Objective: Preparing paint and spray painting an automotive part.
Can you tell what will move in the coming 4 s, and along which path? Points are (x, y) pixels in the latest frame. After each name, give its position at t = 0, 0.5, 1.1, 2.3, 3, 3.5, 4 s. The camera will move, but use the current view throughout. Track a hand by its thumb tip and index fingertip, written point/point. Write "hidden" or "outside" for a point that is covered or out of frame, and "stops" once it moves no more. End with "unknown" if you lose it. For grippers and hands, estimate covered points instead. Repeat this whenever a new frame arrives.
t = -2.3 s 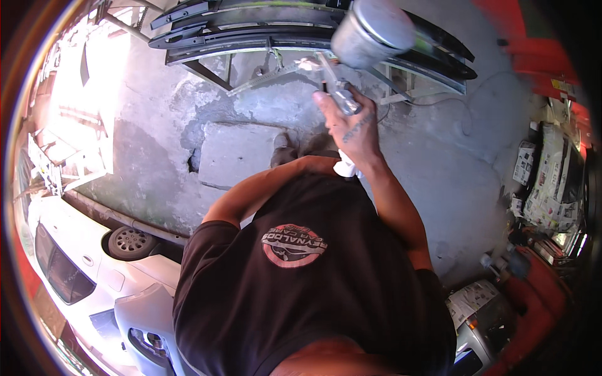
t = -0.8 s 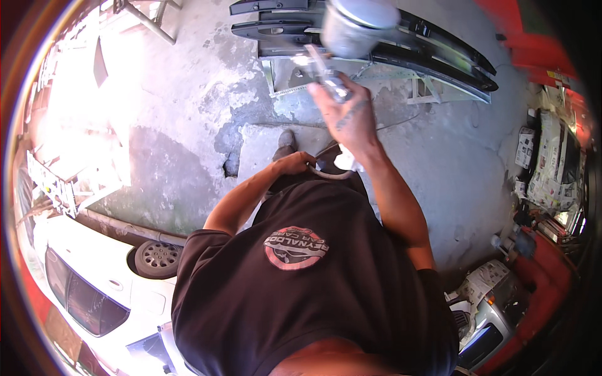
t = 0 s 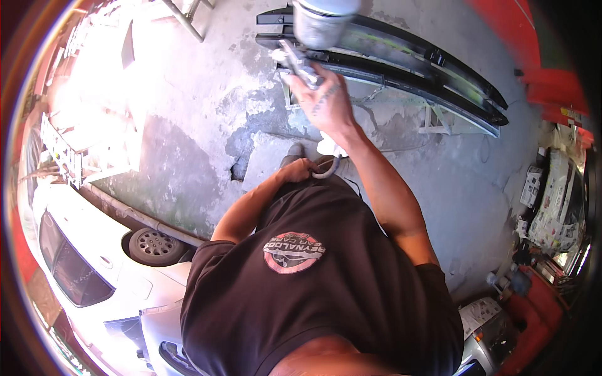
silver spray gun with paint cup: (303, 53) (342, 45) (346, 5) (360, 41) (480, 104) (396, 64) (448, 134)
gray air hose: (326, 173) (330, 172) (343, 157) (333, 162) (386, 171) (347, 169) (370, 193)
left hand: (306, 175)/(319, 172) (307, 168)/(315, 167) (313, 158)/(319, 158) (322, 164)/(326, 163) (345, 173)/(349, 173) (334, 171)/(338, 171) (308, 161)/(313, 160)
right hand: (292, 78)/(300, 77) (318, 63)/(327, 67) (319, 18)/(329, 25) (348, 52)/(350, 54) (460, 98)/(458, 107) (379, 76)/(380, 74) (424, 133)/(423, 141)

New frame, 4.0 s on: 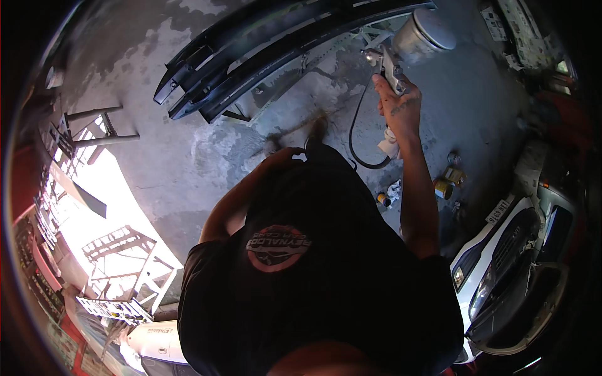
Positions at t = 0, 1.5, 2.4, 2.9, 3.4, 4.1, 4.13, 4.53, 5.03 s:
silver spray gun with paint cup: (393, 58) (475, 47) (487, 22) (483, 13) outside outside outside outside outside
gray air hose: (367, 165) (466, 116) (424, 101) (430, 80) (448, 66) (435, 24) (434, 21) outside outside
left hand: (300, 161)/(303, 156) (381, 125)/(377, 110) (385, 83)/(381, 80) (399, 72)/(395, 70) (435, 68)/(430, 69) (434, 46)/(430, 49) (435, 45)/(430, 48) (434, 22)/(433, 27) (431, 1)/(431, 4)
right hand: (372, 77)/(377, 82) (467, 53)/(464, 55) (487, 28)/(484, 30) (483, 19)/(480, 18) (479, 4)/(474, 3) outside outside outside outside

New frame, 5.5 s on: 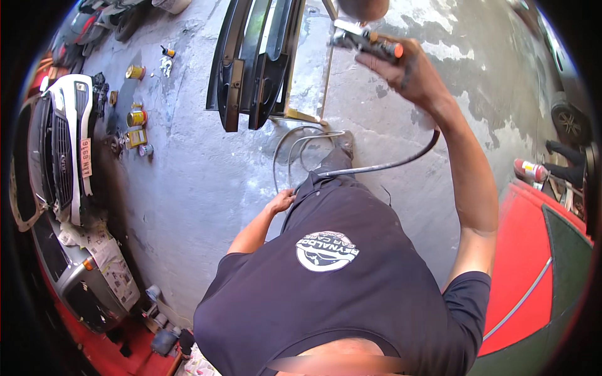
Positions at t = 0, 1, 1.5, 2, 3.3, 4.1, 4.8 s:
silver spray gun with paint cup: (362, 36) outside outside (283, 2) outside hidden hidden
gray air hose: (376, 168) (414, 88) (389, 71) (377, 94) (383, 71) (382, 4) outside
left hand: (298, 195)/(297, 196) (369, 157)/(369, 162) (389, 149)/(391, 155) (379, 156)/(381, 163) (377, 130)/(379, 136) (394, 51)/(396, 57) (374, 26)/(377, 30)
right hand: (360, 58)/(367, 55) outside outside (308, 9)/(307, 12) outside outside unknown

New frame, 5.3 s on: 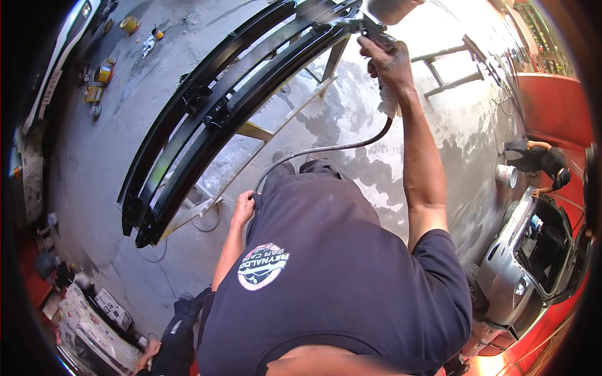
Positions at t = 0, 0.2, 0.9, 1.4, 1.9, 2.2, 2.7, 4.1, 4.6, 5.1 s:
silver spray gun with paint cup: (374, 26) (373, 19) (412, 50) (438, 32) (367, 96) (379, 88) (291, 139) (474, 144) (502, 139) (515, 117)
gray air hose: (325, 149) (325, 146) (353, 149) (358, 133) (334, 170) (338, 172) (313, 189) (379, 165) (425, 144) (440, 128)
left hand: (258, 194)/(256, 200) (257, 194)/(256, 199) (298, 185)/(294, 192) (309, 185)/(305, 193) (303, 206)/(299, 210) (300, 213)/(297, 216) (282, 229)/(279, 231) (339, 164)/(332, 166) (403, 121)/(396, 120) (426, 95)/(418, 93)
right hand: (361, 38)/(362, 46) (361, 32)/(362, 40) (409, 64)/(408, 72) (430, 35)/(431, 45) (377, 118)/(372, 107) (380, 110)/(378, 102) (299, 164)/(302, 153) (469, 154)/(467, 154) (499, 145)/(497, 146) (513, 121)/(512, 121)

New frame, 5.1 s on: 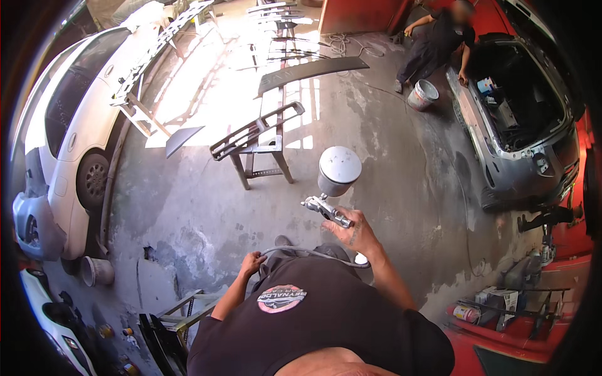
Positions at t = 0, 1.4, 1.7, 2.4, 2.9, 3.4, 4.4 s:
silver spray gun with paint cup: (325, 201) (342, 112) (326, 114) (325, 112) (329, 107) (324, 121) (317, 136)
gray air hose: (310, 252) (320, 203) (312, 204) (294, 206) (316, 209) (318, 216) (279, 171)
left hand: (266, 257)/(262, 258) (278, 216)/(273, 218) (269, 215)/(269, 216) (269, 216)/(270, 214) (273, 221)/(274, 219) (274, 227)/(275, 225) (244, 143)/(252, 148)
right hand: (326, 224)/(329, 212) (344, 126)/(342, 123) (327, 127)/(329, 125) (318, 126)/(327, 129) (324, 119)/(330, 121) (322, 133)/(325, 133) (306, 150)/(311, 158)

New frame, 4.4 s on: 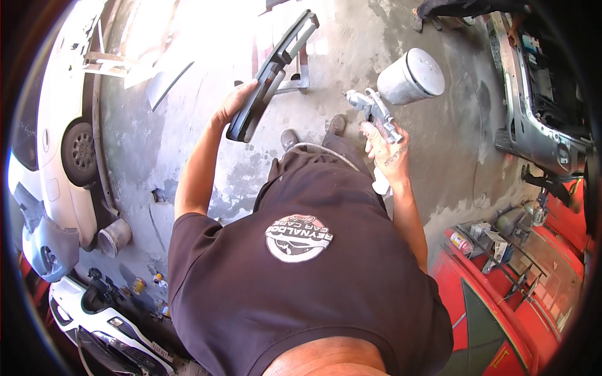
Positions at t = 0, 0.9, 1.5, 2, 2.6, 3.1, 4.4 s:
silver spray gun with paint cup: (378, 103) (367, 103) (358, 96) (378, 69) (375, 53) (329, 70) (312, 109)
gray air hose: (325, 149) (317, 148) (320, 148) (328, 149) (344, 150) (315, 149) (299, 169)
small black grille frame: (273, 71) (276, 64) (280, 56) stops
left hand: (256, 83)/(267, 86) (247, 70)/(249, 74) (256, 63)/(257, 57) (238, 113)/(240, 108) (269, 152)/(269, 152) (285, 155)/(284, 154) (268, 175)/(271, 176)
right hand: (364, 125)/(366, 132) (352, 124)/(359, 129) (348, 121)/(353, 114) (361, 85)/(368, 88) (364, 71)/(367, 71) (326, 93)/(331, 85) (306, 139)/(310, 127)

